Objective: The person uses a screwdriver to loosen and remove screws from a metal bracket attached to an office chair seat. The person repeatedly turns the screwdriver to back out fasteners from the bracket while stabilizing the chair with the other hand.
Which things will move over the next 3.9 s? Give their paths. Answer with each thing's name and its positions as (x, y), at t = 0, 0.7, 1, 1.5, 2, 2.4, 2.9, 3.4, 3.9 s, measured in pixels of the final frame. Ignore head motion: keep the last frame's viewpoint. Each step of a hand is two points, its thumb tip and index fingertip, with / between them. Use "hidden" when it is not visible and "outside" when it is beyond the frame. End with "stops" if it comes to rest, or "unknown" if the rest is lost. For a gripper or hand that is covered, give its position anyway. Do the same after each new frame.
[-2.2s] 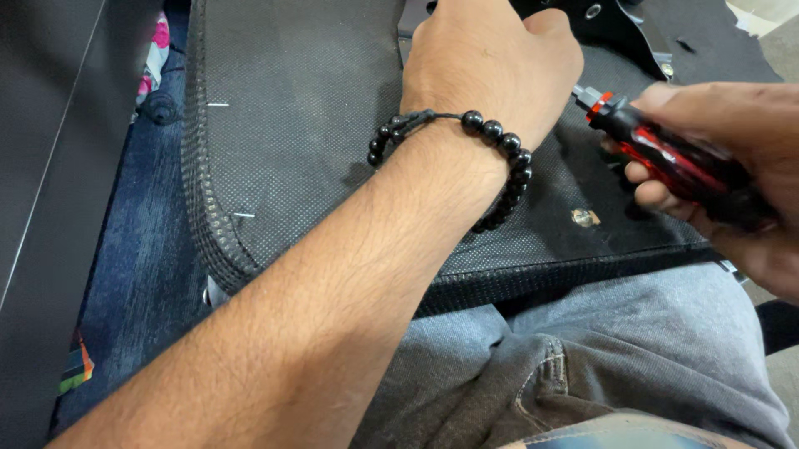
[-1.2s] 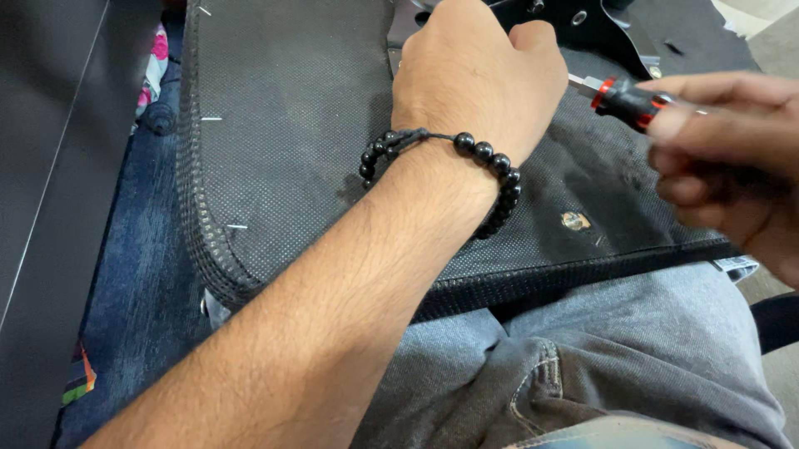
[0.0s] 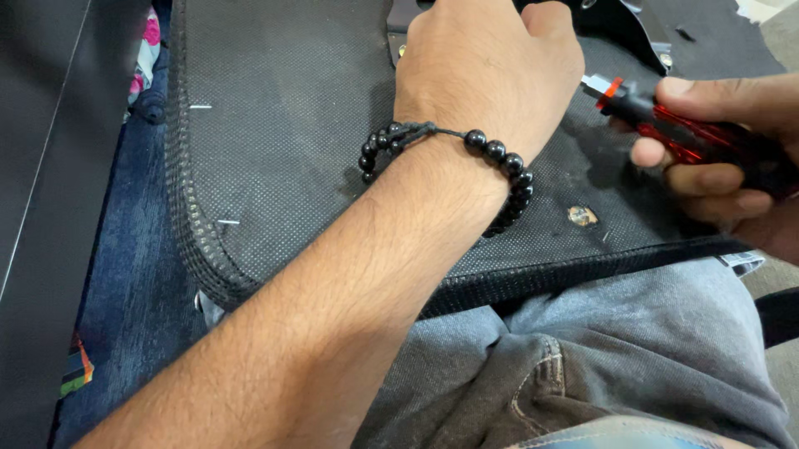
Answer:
red and black screwdriver: (659, 121) (650, 107) (652, 133) (625, 106) (677, 96) (669, 109) (652, 126) (658, 117) (649, 110)
left hand: (542, 7)/(514, 39) outside/(515, 34) outside/(520, 32) outside/(518, 33) (549, 9)/(516, 36) (545, 12)/(512, 31) (545, 3)/(516, 34) outside/(517, 30) outside/(522, 38)
right hand: (663, 84)/(623, 128) (635, 135)/(657, 89) (658, 95)/(611, 139) (651, 113)/(656, 108) (739, 44)/(639, 85) (686, 114)/(635, 115) (683, 103)/(620, 145) (683, 103)/(659, 97) (701, 97)/(614, 130)

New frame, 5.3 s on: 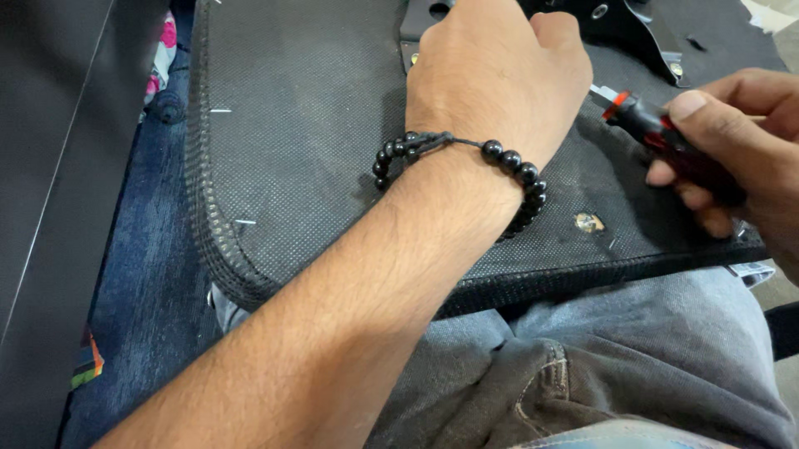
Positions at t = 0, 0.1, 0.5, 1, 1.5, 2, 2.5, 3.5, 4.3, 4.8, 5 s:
red and black screwdriver: (652, 132) (639, 119) (679, 102) (673, 110) (655, 99) (646, 141) (647, 132) (641, 121) (669, 110) (660, 134) (655, 135)
left hand: (554, 13)/(519, 40) (552, 17)/(518, 43) (552, 20)/(521, 44) (543, 4)/(512, 23) (538, 10)/(506, 38) (552, 19)/(516, 41) (547, 17)/(513, 45) outside/(517, 32) (549, 8)/(520, 45) (555, 17)/(524, 47) (557, 17)/(521, 51)
right hand: (669, 129)/(676, 117) (660, 133)/(680, 108) (733, 95)/(672, 99) (707, 79)/(631, 138) (671, 119)/(659, 85) (674, 135)/(650, 137) (666, 133)/(645, 128) (661, 117)/(662, 108) (707, 113)/(656, 105) (697, 106)/(635, 135) (688, 118)/(648, 135)

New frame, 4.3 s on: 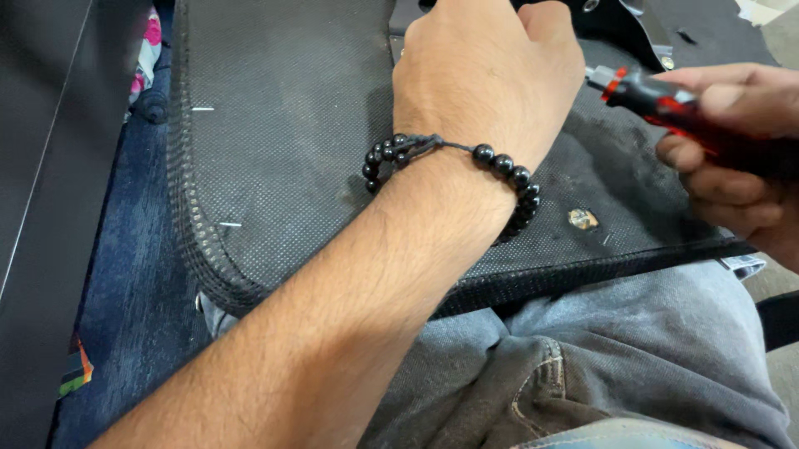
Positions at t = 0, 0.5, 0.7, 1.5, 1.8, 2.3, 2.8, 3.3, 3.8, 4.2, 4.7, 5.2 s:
red and black screwdriver: (662, 105) (653, 129) (648, 130) (645, 132) (639, 139) (643, 138) (616, 137) (631, 137) (624, 144) (622, 117) (620, 154) (623, 122)
left hand: (540, 2)/(512, 40) (546, 11)/(515, 42) (548, 11)/(513, 46) outside/(519, 40) outside/(513, 35) outside/(511, 33) (542, 4)/(508, 31) outside/(517, 32) outside/(517, 34) outside/(511, 39) outside/(518, 31) outside/(516, 31)
right hand: (699, 107)/(649, 100) (689, 100)/(628, 130) (681, 113)/(640, 130) (682, 111)/(631, 129) (667, 114)/(622, 121) (664, 107)/(626, 120) (639, 139)/(616, 125) (659, 115)/(621, 123) (649, 121)/(616, 139) (623, 138)/(630, 100) (644, 118)/(617, 163) (620, 139)/(636, 104)

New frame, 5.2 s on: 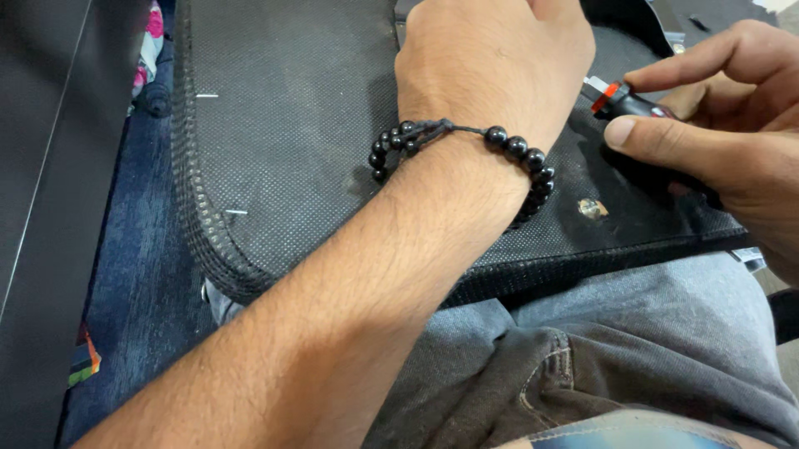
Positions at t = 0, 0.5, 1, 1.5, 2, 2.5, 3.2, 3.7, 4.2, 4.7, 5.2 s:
red and black screwdriver: (630, 110) (650, 112) (543, 239) (594, 192) (666, 132) (656, 118) (666, 102) (618, 111) (652, 119) (619, 128) (618, 125)
left hand: outside/(521, 16) outside/(526, 17) (540, 5)/(521, 26) (532, 8)/(506, 20) (534, 11)/(510, 20) outside/(506, 16) outside/(518, 26) outside/(514, 16) outside/(520, 20) outside/(522, 22) outside/(524, 35)
right hand: (628, 126)/(645, 90) (624, 103)/(589, 120) (680, 57)/(586, 107) (634, 151)/(592, 133) (741, 120)/(648, 106) (722, 91)/(620, 88) (680, 56)/(649, 122) (621, 120)/(623, 128) (647, 73)/(623, 136) (619, 102)/(614, 151) (620, 104)/(615, 152)

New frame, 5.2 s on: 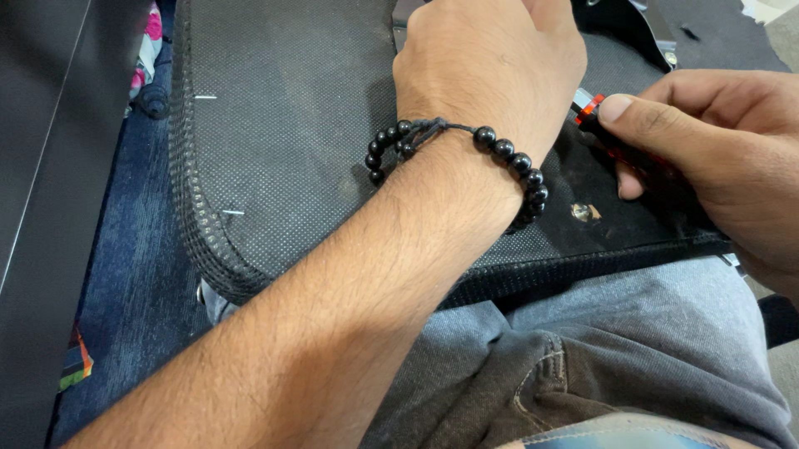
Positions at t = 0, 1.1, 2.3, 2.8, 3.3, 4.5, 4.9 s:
red and black screwdriver: (612, 130) (606, 113) (614, 114) (594, 134) (651, 85) (625, 94) (633, 117)
left hand: outside/(520, 40) outside/(508, 27) outside/(496, 35) outside/(501, 44) outside/(510, 38) (524, 4)/(491, 20) outside/(496, 18)
right hand: (614, 109)/(609, 156) (612, 128)/(610, 133) (619, 89)/(603, 132) (586, 124)/(599, 156) (660, 39)/(608, 100) (620, 113)/(622, 96) (641, 74)/(612, 126)

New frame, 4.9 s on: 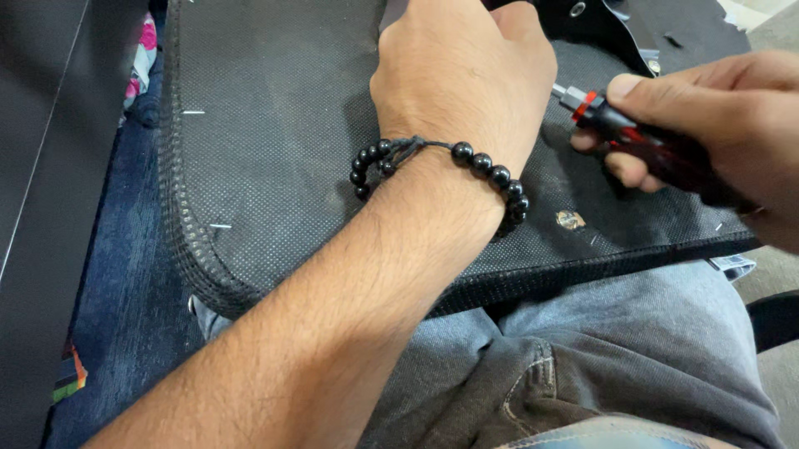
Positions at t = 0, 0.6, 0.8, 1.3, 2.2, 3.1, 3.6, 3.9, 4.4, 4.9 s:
red and black screwdriver: (618, 128) (611, 137) (599, 141) (593, 125) (615, 124) (592, 123) (602, 145) (617, 146) (603, 139) (606, 148)
left hand: (508, 6)/(479, 34) (514, 4)/(485, 34) (515, 10)/(488, 44) outside/(500, 32) outside/(508, 32) (528, 2)/(507, 37) outside/(493, 32) unknown
right hand: (624, 87)/(598, 137) (621, 93)/(588, 152) (607, 102)/(584, 157) (602, 110)/(592, 150) (627, 138)/(589, 142) (622, 128)/(615, 120) (615, 120)/(603, 122) (630, 110)/(608, 131) (585, 163)/(609, 130) (615, 116)/(608, 126)

